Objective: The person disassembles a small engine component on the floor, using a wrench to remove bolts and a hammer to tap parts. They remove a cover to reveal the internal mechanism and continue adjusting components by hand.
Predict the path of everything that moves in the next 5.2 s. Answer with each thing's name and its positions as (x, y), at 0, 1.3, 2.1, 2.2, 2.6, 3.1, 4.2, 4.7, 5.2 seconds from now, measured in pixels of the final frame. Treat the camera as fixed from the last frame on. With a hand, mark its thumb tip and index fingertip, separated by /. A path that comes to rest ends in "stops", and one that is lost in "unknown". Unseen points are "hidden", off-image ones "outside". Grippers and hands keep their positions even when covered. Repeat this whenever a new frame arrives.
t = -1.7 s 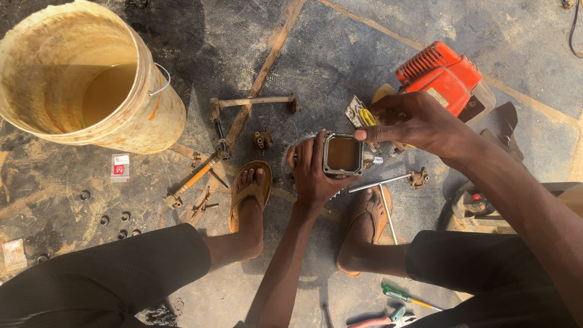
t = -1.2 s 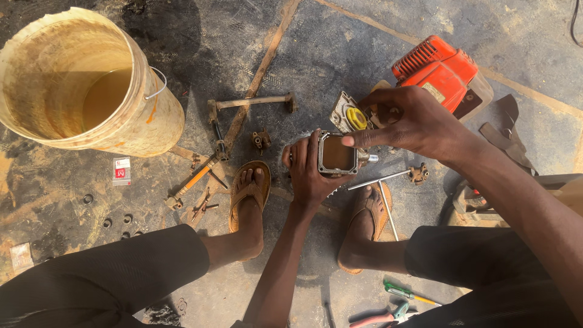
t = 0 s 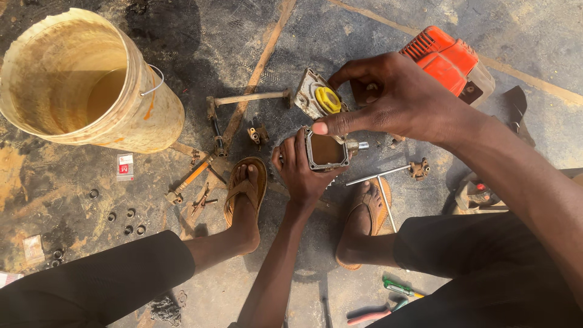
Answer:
square metal gearbox cover with yellow cap: (321, 97) (348, 102) (354, 111) (356, 109) (365, 100) (361, 100) (358, 106) stops
left hand: (352, 166)/(303, 130) (344, 175)/(304, 129) (328, 186)/(304, 120) (327, 188)/(305, 120) (336, 197)/(330, 156) (345, 188)/(325, 154) (314, 149)/(308, 153) (317, 155)/(307, 155) (321, 152)/(315, 155)
right hand: (322, 135)/(335, 92) (348, 140)/(353, 86) (351, 142)/(361, 86) (353, 140)/(363, 85) (358, 132)/(373, 78) (354, 131)/(369, 79) (351, 138)/(369, 83) stops

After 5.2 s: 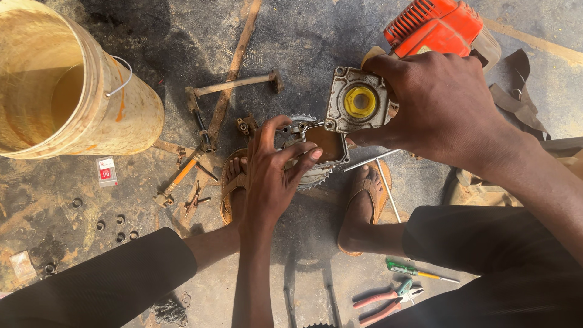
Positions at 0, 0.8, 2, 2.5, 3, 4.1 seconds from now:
square metal gearbox cover with yellow cap: (358, 101) (343, 121) (326, 146) stops
left hand: (317, 154)/(310, 154) (327, 188)/(293, 119) (328, 186)/(301, 119) (327, 165)/(299, 115) (336, 147)/(330, 133) (292, 131)/(285, 115)
right hand: (352, 141)/(370, 72) (340, 155)/(342, 91) (327, 164)/(328, 111) (342, 113)/(327, 123) (336, 138)/(320, 128) (354, 120)/(343, 119)

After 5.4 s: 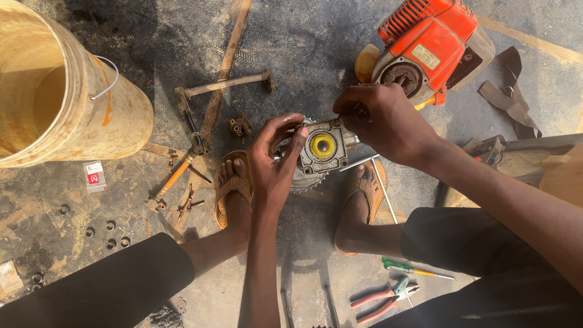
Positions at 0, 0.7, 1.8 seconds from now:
right hand: (344, 117)/(337, 110) (332, 118)/(350, 119) (332, 128)/(344, 122)

